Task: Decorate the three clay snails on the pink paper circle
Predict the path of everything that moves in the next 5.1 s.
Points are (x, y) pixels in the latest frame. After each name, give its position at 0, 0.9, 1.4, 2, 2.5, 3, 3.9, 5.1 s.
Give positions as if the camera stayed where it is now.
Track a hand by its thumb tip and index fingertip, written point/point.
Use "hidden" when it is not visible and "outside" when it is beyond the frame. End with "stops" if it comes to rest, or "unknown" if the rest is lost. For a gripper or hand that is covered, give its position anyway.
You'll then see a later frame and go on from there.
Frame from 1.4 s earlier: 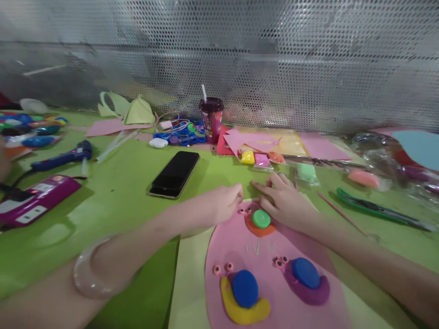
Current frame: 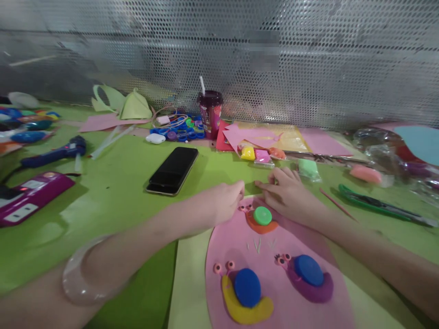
left hand: (240, 195)/(238, 203) (237, 198)/(237, 205) (243, 217)/(242, 207) stops
right hand: (263, 191)/(254, 187) (262, 188)/(262, 188) (267, 242)/(259, 243) (263, 241)/(262, 244) (263, 238)/(255, 240) (261, 240)/(259, 243) (263, 235)/(252, 234) (261, 240)/(255, 239)

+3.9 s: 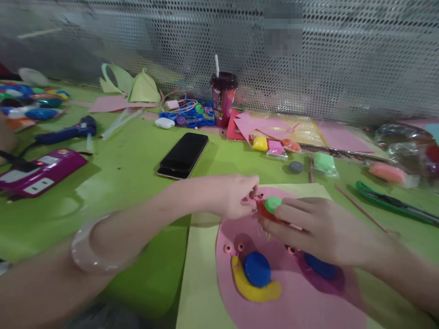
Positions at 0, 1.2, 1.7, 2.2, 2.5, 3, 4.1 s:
left hand: (256, 209)/(253, 201) (257, 208)/(252, 201) (258, 207)/(251, 201) (258, 209)/(252, 201) (258, 208)/(253, 201) (257, 221)/(253, 202) (252, 225)/(251, 207)
right hand: (278, 227)/(264, 225) (275, 232)/(266, 230) (275, 232)/(266, 230) (276, 237)/(270, 237) (278, 237)/(269, 238) (276, 237)/(276, 244) (287, 227)/(278, 233)

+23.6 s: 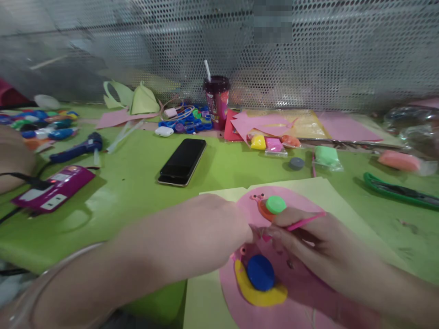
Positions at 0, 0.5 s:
thin pink clay sculpting tool: (296, 225) (342, 180)
right hand: (267, 226)/(272, 251) (311, 183)/(312, 201)

